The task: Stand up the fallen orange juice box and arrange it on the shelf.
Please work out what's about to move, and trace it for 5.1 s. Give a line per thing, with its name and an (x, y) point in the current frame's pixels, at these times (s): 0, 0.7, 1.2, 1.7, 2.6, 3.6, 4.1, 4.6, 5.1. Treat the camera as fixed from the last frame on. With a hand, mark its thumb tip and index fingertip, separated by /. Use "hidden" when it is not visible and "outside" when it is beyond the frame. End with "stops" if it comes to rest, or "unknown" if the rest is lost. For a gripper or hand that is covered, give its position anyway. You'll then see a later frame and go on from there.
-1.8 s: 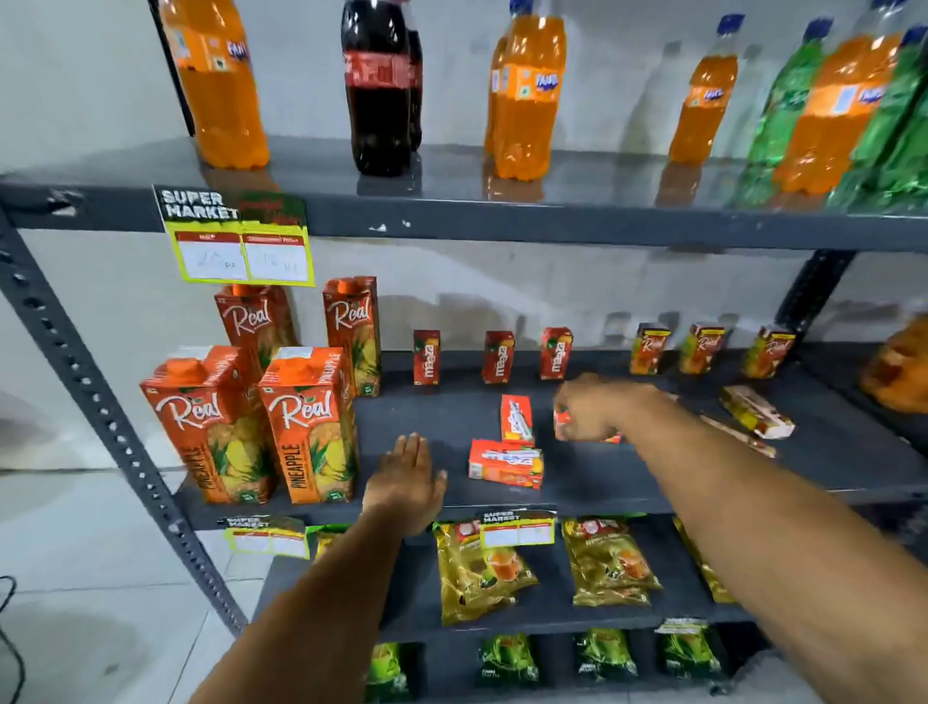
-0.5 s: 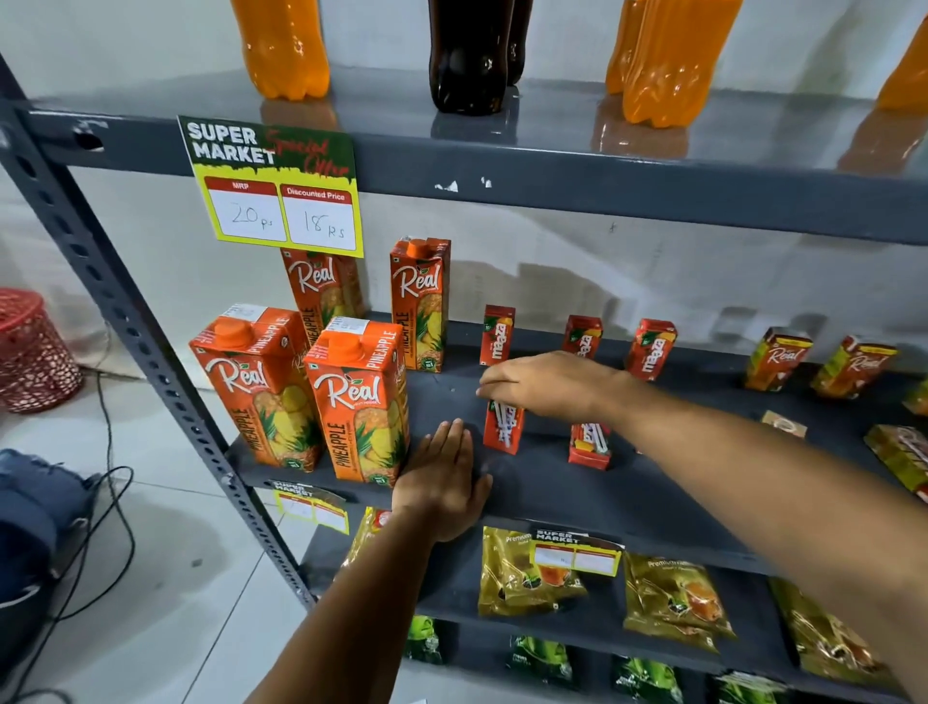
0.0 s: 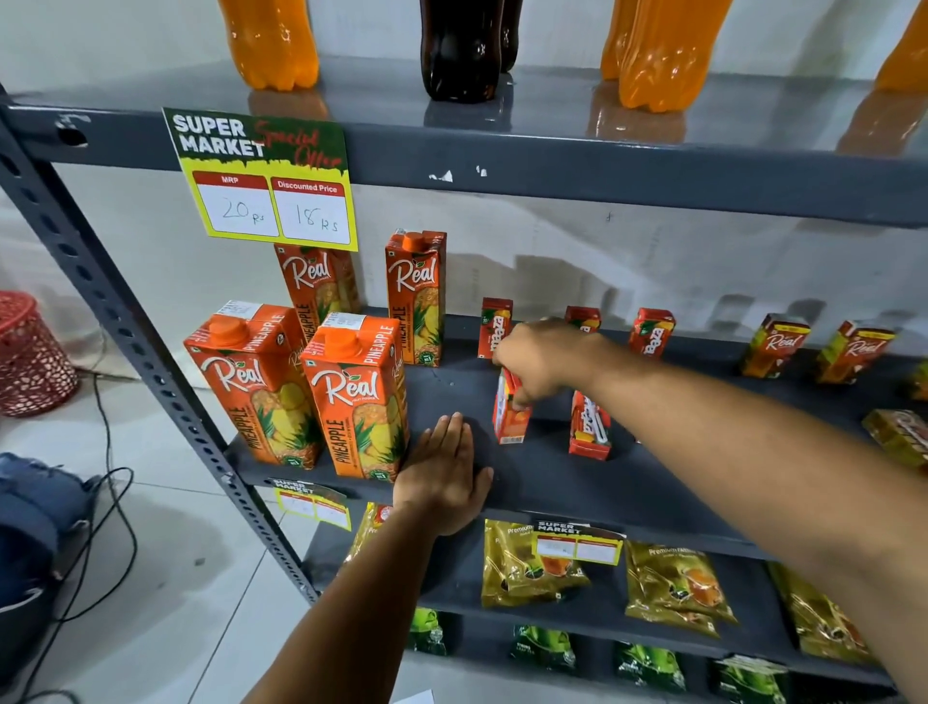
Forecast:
orange Maaza juice box: (590, 427) (590, 427) (592, 405) (596, 416) (591, 409) stops
orange Maaza juice box: (692, 451) (692, 451) (692, 451) (692, 451) (692, 451) (682, 419) (675, 430) (670, 422) (667, 419)
left hand: (488, 463)/(462, 415) (487, 464)/(462, 416) (487, 464)/(462, 416) (487, 464)/(462, 417) (487, 465)/(463, 418) (487, 464)/(462, 418) (489, 464)/(463, 418) (489, 464)/(463, 419) (504, 485)/(489, 438)
right hand: (513, 402)/(517, 373) (552, 376)/(600, 387) (609, 434)/(612, 406) (593, 405)/(579, 391) (525, 401)/(506, 349) (711, 417)/(679, 386) (673, 401)/(646, 381) (677, 417)/(666, 369) (744, 370)/(766, 342)

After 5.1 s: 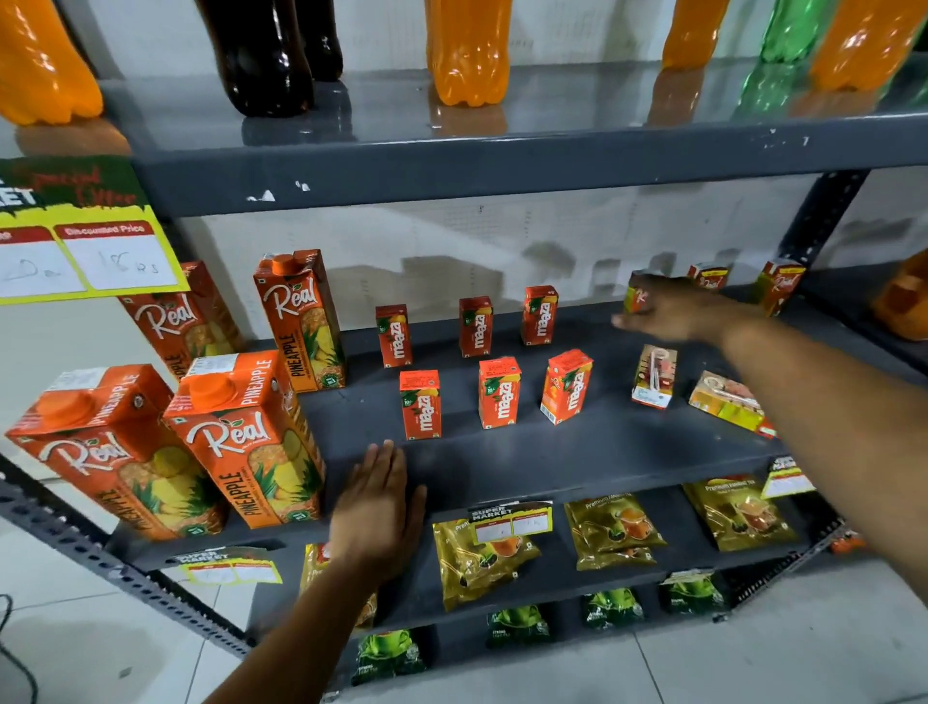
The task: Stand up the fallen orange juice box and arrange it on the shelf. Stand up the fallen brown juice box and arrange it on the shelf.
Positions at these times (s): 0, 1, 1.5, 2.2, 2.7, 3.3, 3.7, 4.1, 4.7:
small brown Real juice box: hidden (808, 344) (844, 340) (845, 337) (858, 334) stops
small brown Real juice box: (731, 402) (731, 402) (731, 402) (731, 402) (731, 402) (738, 389) (738, 394) (757, 363) (777, 348)
left hand: (430, 488)/(407, 446) (669, 430)/(615, 397) stops
right hand: (617, 326)/(631, 297) (788, 369)/(794, 361) (832, 320)/(796, 318) (839, 332)/(822, 313) (816, 307)/(814, 270) (771, 413)/(768, 385) (766, 423)/(762, 399) (783, 355)/(759, 340) (786, 329)/(747, 324)

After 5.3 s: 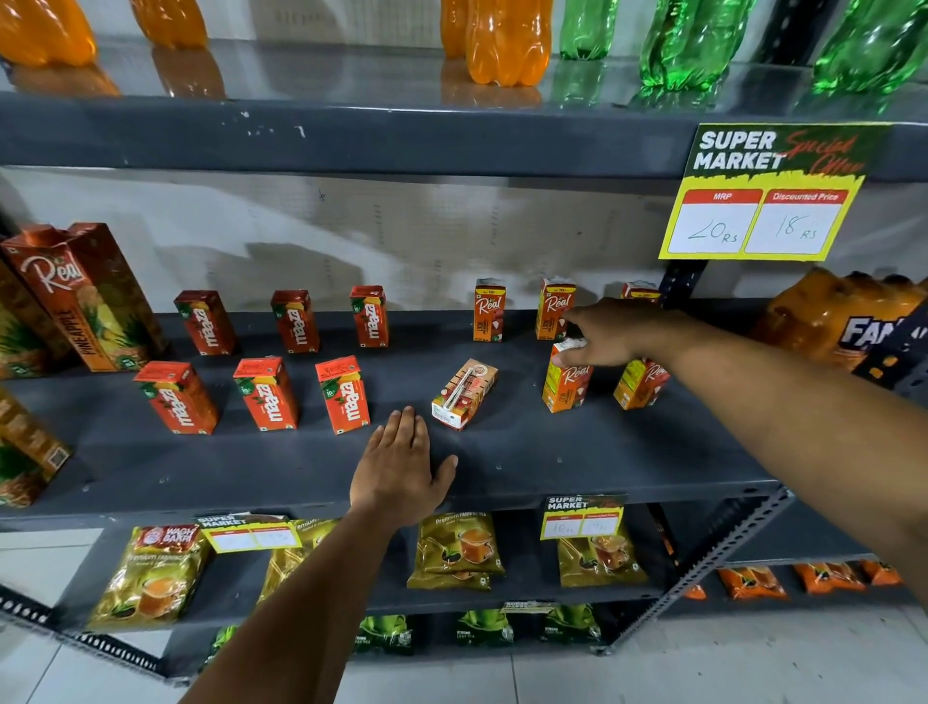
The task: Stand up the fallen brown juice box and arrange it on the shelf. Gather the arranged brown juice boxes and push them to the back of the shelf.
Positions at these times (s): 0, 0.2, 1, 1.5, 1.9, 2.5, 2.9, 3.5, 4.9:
small brown Real juice box: (464, 392) (464, 392) (453, 398) (430, 363) (444, 376) (483, 371) (478, 378) (475, 394) (493, 383)
left hand: (451, 455)/(416, 411) (452, 454)/(416, 411) (451, 455)/(416, 411) (452, 454)/(417, 411) (452, 454)/(417, 410) (449, 455)/(415, 411) (451, 455)/(416, 411) (451, 455)/(415, 411) (511, 417)/(492, 392)
right hand: (554, 364)/(571, 326) (529, 331)/(535, 294) (473, 396)/(457, 387) (432, 392)/(460, 355) (443, 391)/(466, 370) (453, 395)/(506, 378) (451, 351)/(493, 351) (491, 368)/(467, 362) (625, 404)/(624, 375)

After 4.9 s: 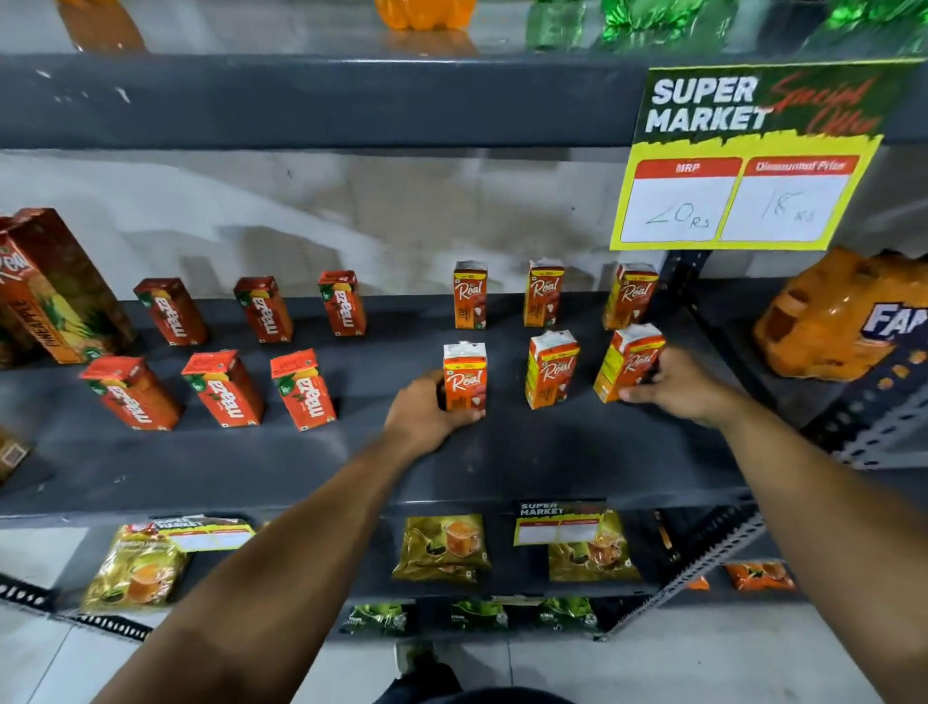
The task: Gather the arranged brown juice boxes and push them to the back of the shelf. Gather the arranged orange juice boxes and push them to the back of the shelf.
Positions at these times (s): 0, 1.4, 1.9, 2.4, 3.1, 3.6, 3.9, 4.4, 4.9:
orange Maaza juice box: (132, 393) (132, 393) (132, 393) (132, 393) (132, 393) (132, 393) (132, 393) (182, 389) (152, 415)
orange Maaza juice box: (223, 388) (223, 388) (223, 388) (223, 388) (223, 388) (223, 388) (223, 388) (243, 389) (221, 418)
orange Maaza juice box: (303, 389) (303, 389) (303, 389) (303, 389) (303, 389) (303, 389) (303, 389) (297, 382) (276, 416)
small brown Real juice box: (629, 363) (635, 430) (638, 434) (641, 437) (640, 441) (640, 441) (640, 441) hidden hidden
small brown Real juice box: (551, 369) (586, 431) (590, 437) (593, 441) (591, 443) (591, 443) (591, 443) hidden hidden
small brown Real juice box: (464, 379) (535, 426) (538, 432) (541, 436) stops
left hand: (485, 415)/(467, 387) (561, 467)/(536, 426) (566, 472)/(529, 429) (566, 476)/(534, 427) (543, 515)/(500, 403) (197, 430)/(132, 395) (152, 415)/(106, 372) (207, 427)/(213, 388) (189, 453)/(201, 414)
right hand: (614, 400)/(614, 368) (592, 476)/(594, 441) (592, 482)/(594, 440) (600, 488)/(603, 446) (641, 518)/(698, 407) (469, 549)/(456, 517) (333, 434)/(361, 354) (276, 418)/(276, 379) (226, 463)/(229, 416)

